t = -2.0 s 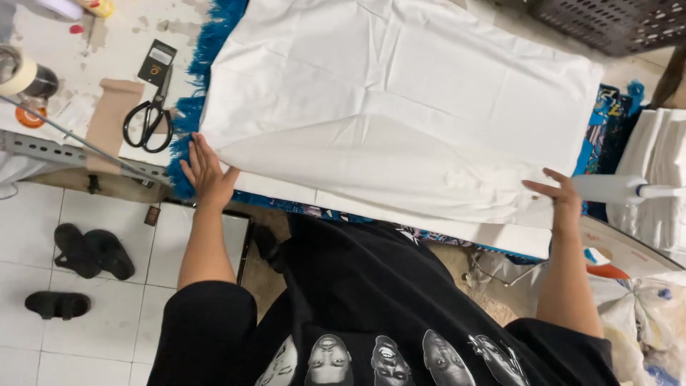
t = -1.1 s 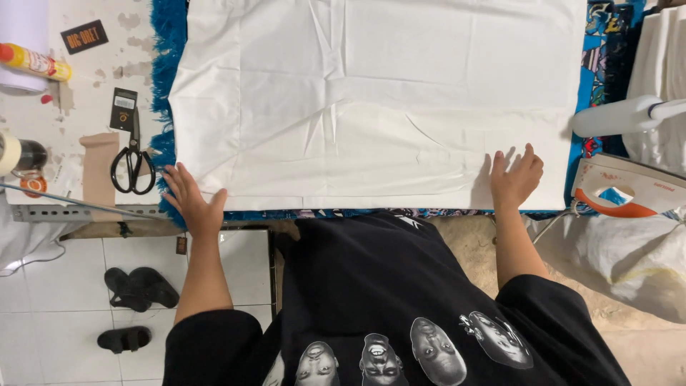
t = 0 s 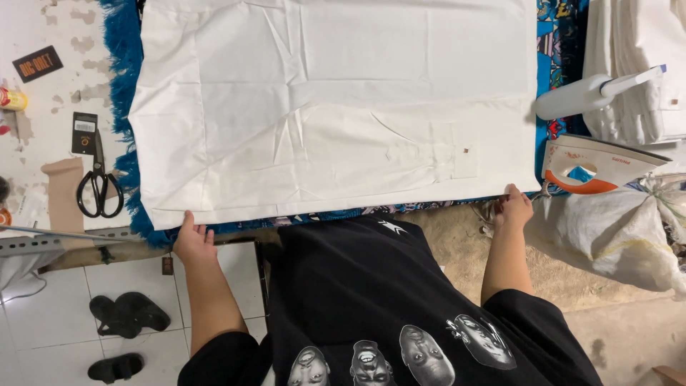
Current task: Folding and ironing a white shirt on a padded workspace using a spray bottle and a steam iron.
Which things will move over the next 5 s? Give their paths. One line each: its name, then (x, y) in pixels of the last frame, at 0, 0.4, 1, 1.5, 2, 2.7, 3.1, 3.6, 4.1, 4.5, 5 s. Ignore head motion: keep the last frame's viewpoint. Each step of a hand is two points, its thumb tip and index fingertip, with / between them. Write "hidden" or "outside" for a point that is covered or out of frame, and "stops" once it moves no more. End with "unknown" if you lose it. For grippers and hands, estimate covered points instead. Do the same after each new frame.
white shirt: (338, 105) (338, 103) (329, 93) (326, 75) (330, 63) (315, 76) (319, 124) (327, 154) (322, 149) (328, 145) (336, 151)
left hand: (185, 212)/(189, 223) (172, 219)/(174, 217) (164, 205)/(141, 203) (278, 72)/(271, 71) outside outside (76, 129)/(63, 118) (137, 227)/(130, 217) (159, 217)/(153, 206) (180, 245)/(169, 232) (186, 143)/(168, 154)
right hand: (511, 183)/(518, 191) (512, 188)/(519, 188) (470, 173)/(490, 162) (448, 122)/(469, 106) (473, 16)/outside (525, 2)/outside (529, 67)/(521, 66) (508, 162)/(489, 143) (519, 188)/(506, 169) (515, 191)/(521, 166) (478, 159)/(498, 145)

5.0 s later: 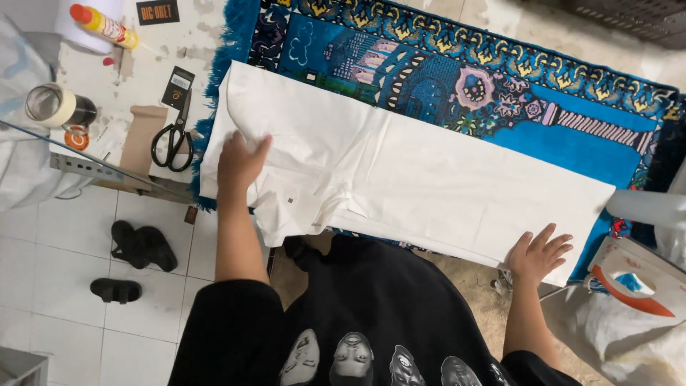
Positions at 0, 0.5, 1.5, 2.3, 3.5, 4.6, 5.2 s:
white spray bottle: (654, 208) (654, 208) (654, 208) (654, 208) (658, 206) (575, 212) (525, 224)
left hand: (268, 135)/(246, 136) (234, 127)/(225, 140) (288, 96)/(268, 69) (323, 96)/(320, 71) (259, 87)/(224, 70) (317, 223)/(315, 206) (316, 222)/(314, 202)
right hand: (532, 233)/(556, 226) (530, 231)/(556, 222) (544, 172)/(567, 163) (527, 165)/(563, 151) (640, 187)/(674, 209) (585, 211)/(607, 209) (519, 212)/(549, 202)

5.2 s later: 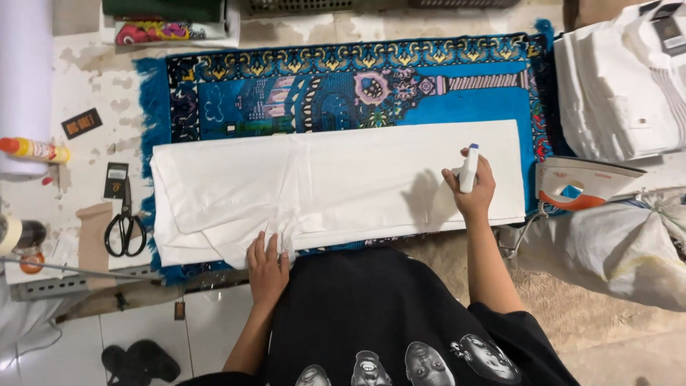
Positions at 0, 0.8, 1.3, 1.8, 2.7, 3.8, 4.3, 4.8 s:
white spray bottle: (461, 180) (439, 260) (330, 248) (258, 251) (428, 267) (437, 235) (515, 243) (547, 115)
left hand: (283, 253)/(275, 235) (273, 306)/(269, 297) (245, 323)/(248, 322) (225, 350)/(227, 339) (230, 299)/(232, 302) (325, 282)/(319, 282) (324, 284)/(322, 284) (327, 294)/(323, 288)
right hand: (445, 170)/(463, 151) (424, 250)/(430, 245) (306, 248)/(309, 241) (226, 252)/(232, 245) (417, 246)/(430, 237) (428, 246)/(421, 229) (504, 226)/(512, 216) (566, 88)/(580, 81)

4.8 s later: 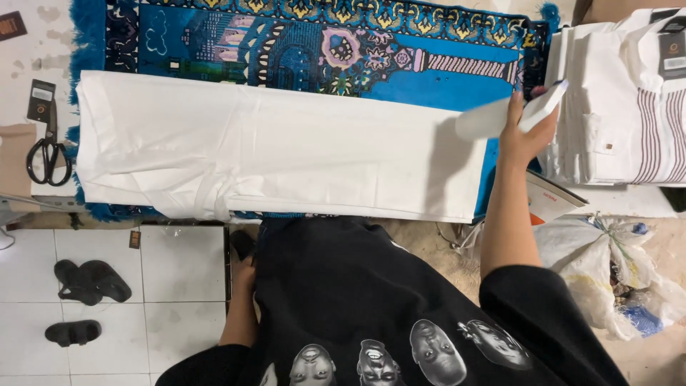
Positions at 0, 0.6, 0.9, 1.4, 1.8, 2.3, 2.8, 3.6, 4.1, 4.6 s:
white shirt: (279, 150) (279, 150) (279, 150) (279, 150) (279, 150) (279, 150) (279, 150) (298, 154) (306, 154) (288, 154)
white spray bottle: (502, 118) (506, 64) stops
white and orange steam iron: (552, 199) (552, 199) (552, 199) (512, 217) (444, 172) (420, 174) (500, 190) (532, 246) (535, 262) (528, 266)
left hand: (261, 254)/(261, 247) (267, 266)/(267, 263) (263, 259)/(262, 254) (228, 217)/(201, 203) (262, 210)/(258, 187) (244, 206)/(242, 188) (324, 206)/(331, 191) (481, 223)/(463, 219) (486, 135)/(485, 133) (411, 221)/(433, 203)
right hand: (521, 93)/(539, 88) (485, 58)/(569, 55) (460, 211)/(488, 220) (509, 218)/(519, 220) (455, 156)/(452, 162) (421, 162)/(429, 167) (518, 178)/(519, 190) (546, 250)/(541, 246) (546, 267)/(541, 263) (531, 269)/(524, 267)

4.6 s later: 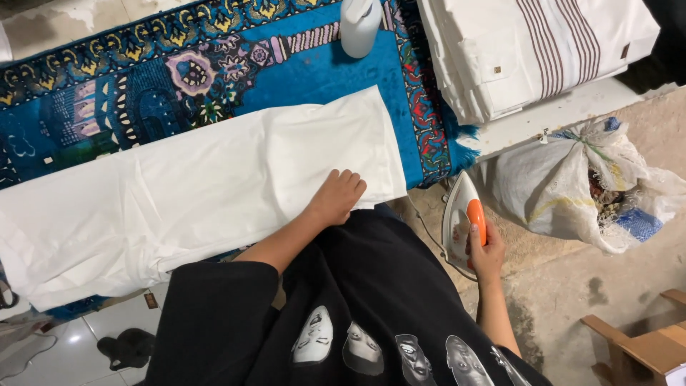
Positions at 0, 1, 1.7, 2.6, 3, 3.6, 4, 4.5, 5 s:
white and orange steam iron: (465, 225) (459, 197) (457, 145) stops
left hand: (346, 212)/(360, 186) (318, 224)/(311, 221) (233, 219)/(240, 207) (295, 226)/(288, 212) (302, 208)/(306, 188) (341, 190)/(328, 181) (353, 192)/(347, 180) (302, 212)/(309, 203) (275, 199)/(261, 174)
right hand: (477, 223)/(473, 221) (462, 216)/(471, 209) (447, 146)/(482, 137) (364, 185)/(358, 179) (342, 142)/(338, 141) (347, 152)/(343, 150) (346, 155)/(342, 153) (371, 206)/(368, 188) (331, 93)/(350, 88)

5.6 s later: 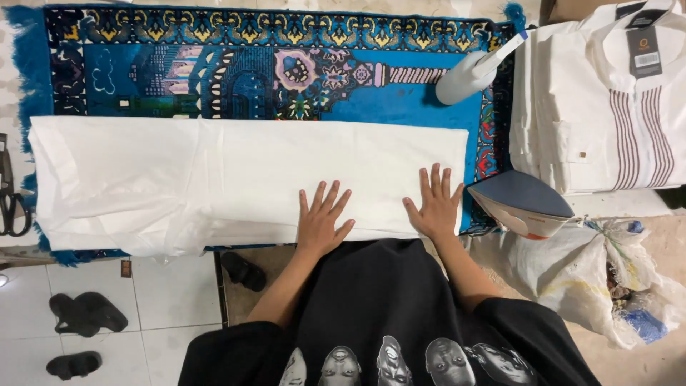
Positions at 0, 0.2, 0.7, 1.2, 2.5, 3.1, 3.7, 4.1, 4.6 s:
white and orange steam iron: (521, 205) (521, 205) (521, 205) (520, 206) (318, 155) (452, 159) (297, 172) (193, 166) (291, 162)
left hand: (355, 221)/(351, 191) (339, 213)/(322, 180) (334, 223)/(328, 196) (330, 229)/(319, 200) (277, 151)/(270, 122) (279, 152)/(271, 122) (204, 161)/(185, 138) (112, 137)/(104, 118) (89, 129)/(70, 107)
right hand: (404, 198)/(421, 170) (410, 192)/(429, 165) (434, 222)/(439, 217) (515, 218)/(534, 217) (327, 158)/(337, 130) (462, 159)/(486, 141) (305, 183)/(321, 156) (194, 167)/(216, 143) (300, 168)/(311, 156)

